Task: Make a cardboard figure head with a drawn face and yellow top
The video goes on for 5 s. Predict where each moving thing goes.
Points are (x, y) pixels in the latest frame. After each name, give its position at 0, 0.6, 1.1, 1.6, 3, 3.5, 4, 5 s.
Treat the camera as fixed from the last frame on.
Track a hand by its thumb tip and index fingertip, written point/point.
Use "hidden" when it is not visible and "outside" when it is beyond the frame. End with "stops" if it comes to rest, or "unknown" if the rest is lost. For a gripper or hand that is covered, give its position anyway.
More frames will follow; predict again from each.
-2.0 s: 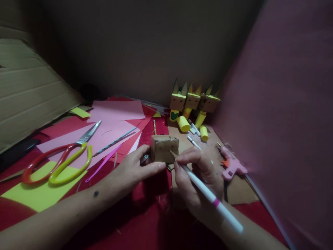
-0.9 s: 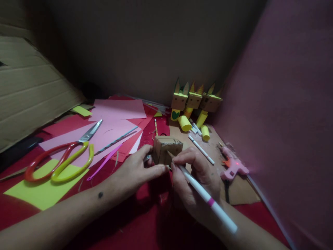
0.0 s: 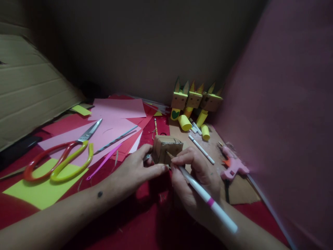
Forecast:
white marker with magenta band: (202, 192) (202, 192) (205, 193) (211, 195) (205, 191) stops

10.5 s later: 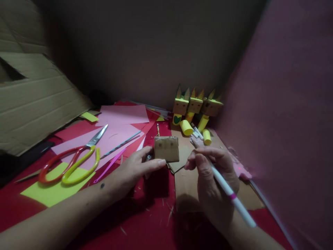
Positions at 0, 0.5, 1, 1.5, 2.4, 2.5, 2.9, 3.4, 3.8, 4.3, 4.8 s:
small cardboard box head: (166, 149) (166, 149) (165, 149) (165, 148) (168, 154) (166, 156) (164, 157) stops
white marker with magenta band: (225, 186) (217, 184) (217, 186) (208, 167) (198, 161) (197, 162) (198, 165) (213, 192) (209, 190) stops
right hand: (195, 157)/(196, 155) (191, 159)/(190, 158) (193, 158)/(193, 152) (193, 150)/(194, 144) (177, 160)/(185, 148) (177, 161)/(184, 149) (183, 154)/(185, 150) (187, 171)/(182, 164) (183, 169)/(179, 165) stops

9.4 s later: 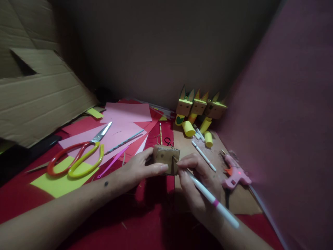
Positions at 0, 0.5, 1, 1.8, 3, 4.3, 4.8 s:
small cardboard box head: (166, 160) (166, 160) (166, 159) (168, 159) (167, 160) (166, 157) (160, 151)
white marker with magenta band: (206, 193) (207, 192) (208, 194) (203, 205) (201, 197) (191, 165) (197, 163)
left hand: (170, 165)/(171, 154) (170, 166)/(171, 154) (170, 165)/(169, 154) (171, 167)/(169, 153) (170, 171)/(170, 155) (166, 163)/(170, 147) (160, 156)/(161, 140)
right hand: (183, 170)/(179, 171) (183, 171)/(180, 170) (184, 172)/(180, 171) (177, 178)/(176, 177) (176, 174)/(176, 173) (171, 166)/(180, 154) (182, 154)/(188, 149)

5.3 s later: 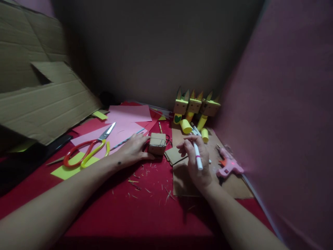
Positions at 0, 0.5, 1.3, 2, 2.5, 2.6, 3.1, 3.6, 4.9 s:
white marker with magenta band: (198, 156) (202, 154) (191, 153) (183, 157) (181, 155) (182, 153) (194, 141) (189, 145) (176, 165)
white marker cap: hidden hidden (150, 145) (155, 154) (157, 154) (155, 151) (177, 147) (194, 164) (197, 168)
left hand: (157, 156)/(157, 144) (137, 128)/(140, 122) (151, 147)/(152, 149) (155, 154)/(155, 158) (156, 156)/(158, 159) (157, 156)/(160, 152) (150, 156)/(154, 134) (158, 154)/(159, 137) (159, 162)/(157, 166)
right hand: (186, 141)/(184, 142) (189, 142)/(186, 141) (176, 150)/(177, 150) (166, 155)/(168, 155) (166, 155)/(167, 154) (169, 151)/(170, 152) (187, 133)/(188, 140) (187, 135)/(181, 136) (162, 162)/(160, 175)

